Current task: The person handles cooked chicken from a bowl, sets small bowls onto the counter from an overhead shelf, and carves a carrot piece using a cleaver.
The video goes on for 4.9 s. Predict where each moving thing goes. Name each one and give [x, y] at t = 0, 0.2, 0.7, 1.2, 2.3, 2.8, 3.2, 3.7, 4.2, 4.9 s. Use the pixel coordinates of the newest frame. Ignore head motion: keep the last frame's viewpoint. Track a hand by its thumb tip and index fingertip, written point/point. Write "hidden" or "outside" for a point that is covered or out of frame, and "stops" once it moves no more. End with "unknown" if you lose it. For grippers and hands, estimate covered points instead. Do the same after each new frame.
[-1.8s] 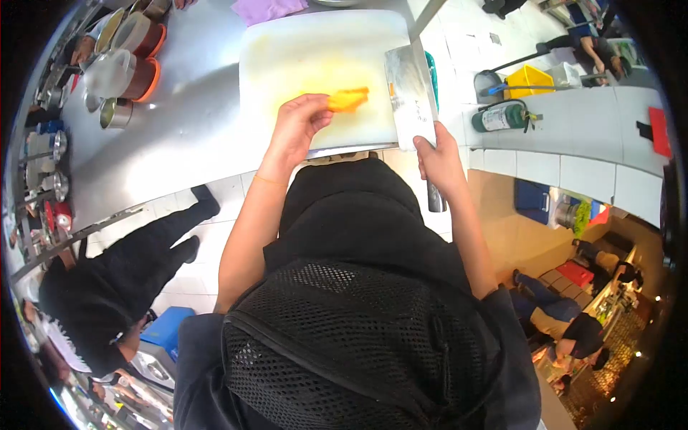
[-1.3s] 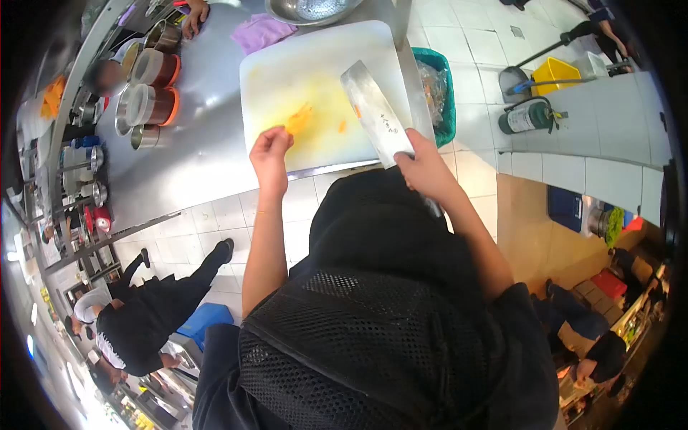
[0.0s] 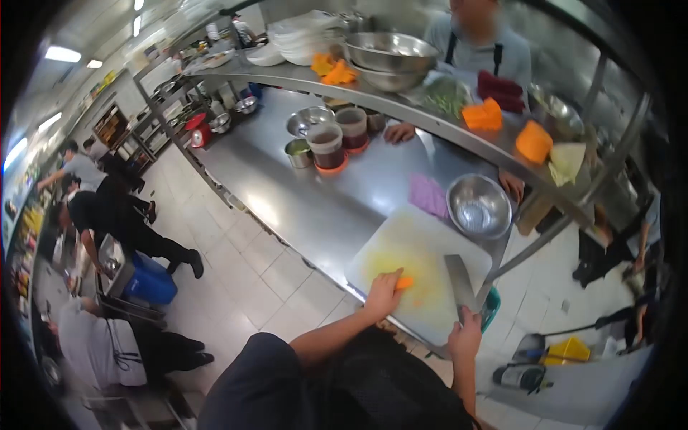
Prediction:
carved carrot piece: [403, 283] [408, 288] [412, 309] [405, 307] [410, 289] [403, 295] stops
steel cleaver: [460, 288] [449, 275] [444, 273] stops
large steel bowl of chicken: hidden hidden hidden hidden hidden hidden [338, 282] [338, 282] [326, 290] [310, 301]
left hand: [403, 288]/[398, 258] [404, 291]/[399, 267] [406, 319]/[413, 297] [395, 310]/[408, 297] [406, 287]/[408, 280] [382, 306]/[383, 298] [315, 332]/[315, 328] [287, 399]/[291, 400] outside [304, 424]/[308, 426]
right hand: [458, 321]/[465, 305] [449, 309]/[456, 293] [407, 314]/[412, 291] [411, 303]/[408, 292] [437, 292]/[441, 287] [401, 289]/[401, 287] [324, 304]/[329, 304] [329, 300]/[332, 299] [336, 284]/[339, 282] [300, 291]/[300, 291]

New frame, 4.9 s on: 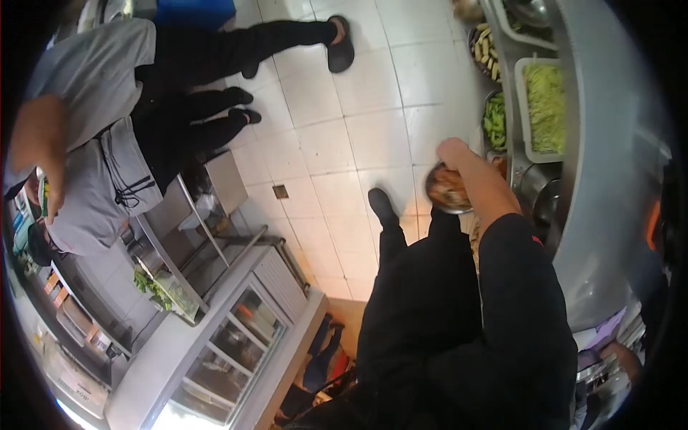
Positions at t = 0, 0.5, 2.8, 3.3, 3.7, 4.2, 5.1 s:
large steel bowl of chicken: [451, 187] [416, 130] [616, 230] stops
cooked half chicken: [454, 193] [413, 300] hidden hidden [624, 362] [616, 376] [601, 398]
small steel bowl: hidden hidden hidden hidden [626, 359] [618, 372] [603, 393]
left hand: [349, 344]/[351, 345] [317, 249]/[319, 248] unknown
right hand: [450, 159]/[449, 155] [494, 203]/[497, 166] unknown

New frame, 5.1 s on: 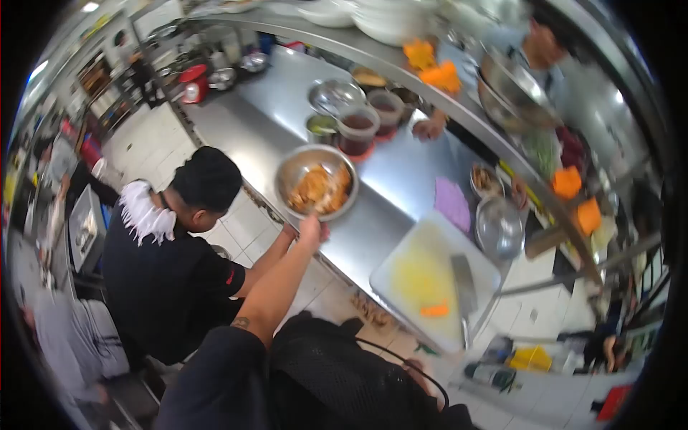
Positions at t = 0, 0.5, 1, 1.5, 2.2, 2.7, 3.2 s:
large steel bowl of chicken: [316, 184] [321, 312] [300, 350] [346, 320] [359, 311] [368, 304] [369, 304]
left hand: [316, 206]/[320, 214] [294, 340]/[297, 329] [275, 363]/[276, 359] [296, 384]/[294, 376] [301, 378]/[301, 369] [301, 373]/[304, 369] [295, 386]/[297, 381]
right hand: [402, 359]/[399, 357] [359, 321]/[349, 319] [325, 355]/[324, 350] [352, 336]/[354, 335] [345, 373]/[347, 377] [357, 371]/[355, 371] [385, 314]/[384, 313]

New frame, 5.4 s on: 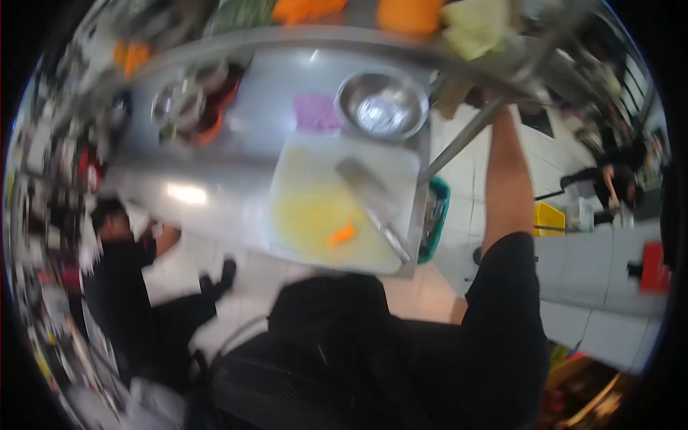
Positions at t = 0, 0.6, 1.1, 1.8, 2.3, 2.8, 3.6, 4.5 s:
carved carrot piece: [342, 234] [342, 234] [340, 237] [252, 220] [251, 204] [306, 229] stops
steel cleaver: [369, 199] [369, 199] [369, 199] [361, 186] [359, 185] [366, 191] stops
white square dish: hidden hidden hidden hidden hidden [79, 80] [76, 87] [170, 251]
white square dish: hidden hidden hidden hidden hidden [82, 84] [82, 90] [254, 217]
left hand: [268, 310]/[268, 309] [326, 245]/[325, 223] [326, 236]/[331, 228] [250, 228]/[245, 218] [247, 216]/[240, 205] [235, 186]/[228, 175] [89, 92]/[81, 95] [242, 243]/[233, 233]
right hand: [485, 68]/[492, 64] [455, 195]/[458, 190] [343, 227]/[345, 221] [350, 218]/[344, 201] [347, 210]/[356, 213] [359, 220]/[365, 221] [346, 230]/[351, 230] [266, 220]/[260, 207]

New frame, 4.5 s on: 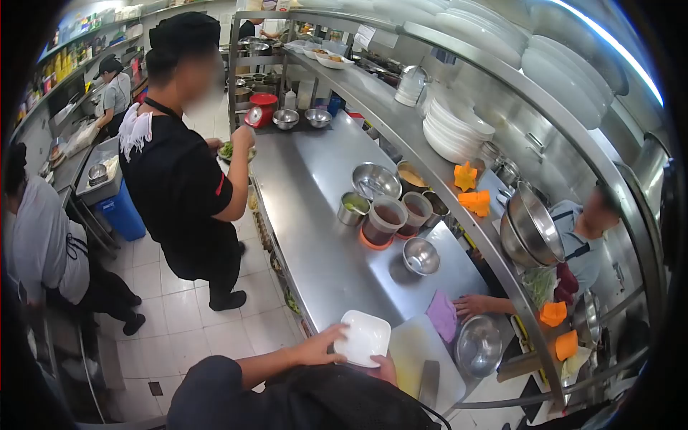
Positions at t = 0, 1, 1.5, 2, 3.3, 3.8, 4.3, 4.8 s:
steel cleaver: [429, 385] [429, 385] [429, 385] [429, 385] [429, 385] [429, 394] [424, 402] [408, 412]
white square dish: [362, 336] [384, 180] [384, 180] hidden hidden hidden hidden hidden
white square dish: [362, 341] [364, 318] [345, 258] [337, 231] stops
white square dish: hidden hidden hidden hidden [374, 315] [385, 326] stops
left hand: [341, 348]/[342, 336] [323, 244]/[322, 239] [333, 253]/[329, 235] [404, 147]/[409, 131] [354, 328]/[358, 323] [385, 389]/[394, 377] [395, 386]/[399, 383] [384, 378]/[389, 370]
right hand: [374, 354]/[370, 338] [373, 329]/[381, 326] [380, 354]/[389, 344] [407, 373]/[411, 364] [434, 410]/[437, 405] [418, 419]/[427, 411] [417, 425]/[419, 420] outside/[403, 422]

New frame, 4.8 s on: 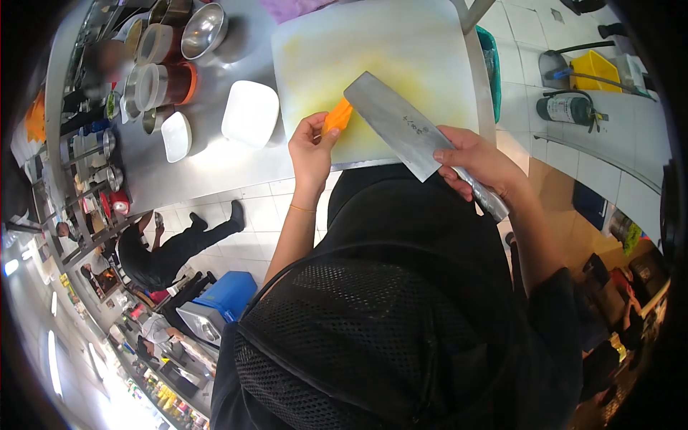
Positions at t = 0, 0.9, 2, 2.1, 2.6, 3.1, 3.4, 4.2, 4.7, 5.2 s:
steel cleaver: [403, 130] [396, 136] [418, 134] [417, 135] [414, 134] [410, 141] [407, 144] [413, 121] [420, 122] [418, 141]
right hand: [437, 154]/[422, 141] [427, 157]/[412, 144] [454, 162]/[441, 152] [453, 161]/[438, 151] [445, 158]/[431, 141] [444, 162]/[428, 148] [444, 164]/[427, 153] [448, 165]/[436, 133] [464, 161]/[447, 128] [451, 157]/[434, 147]

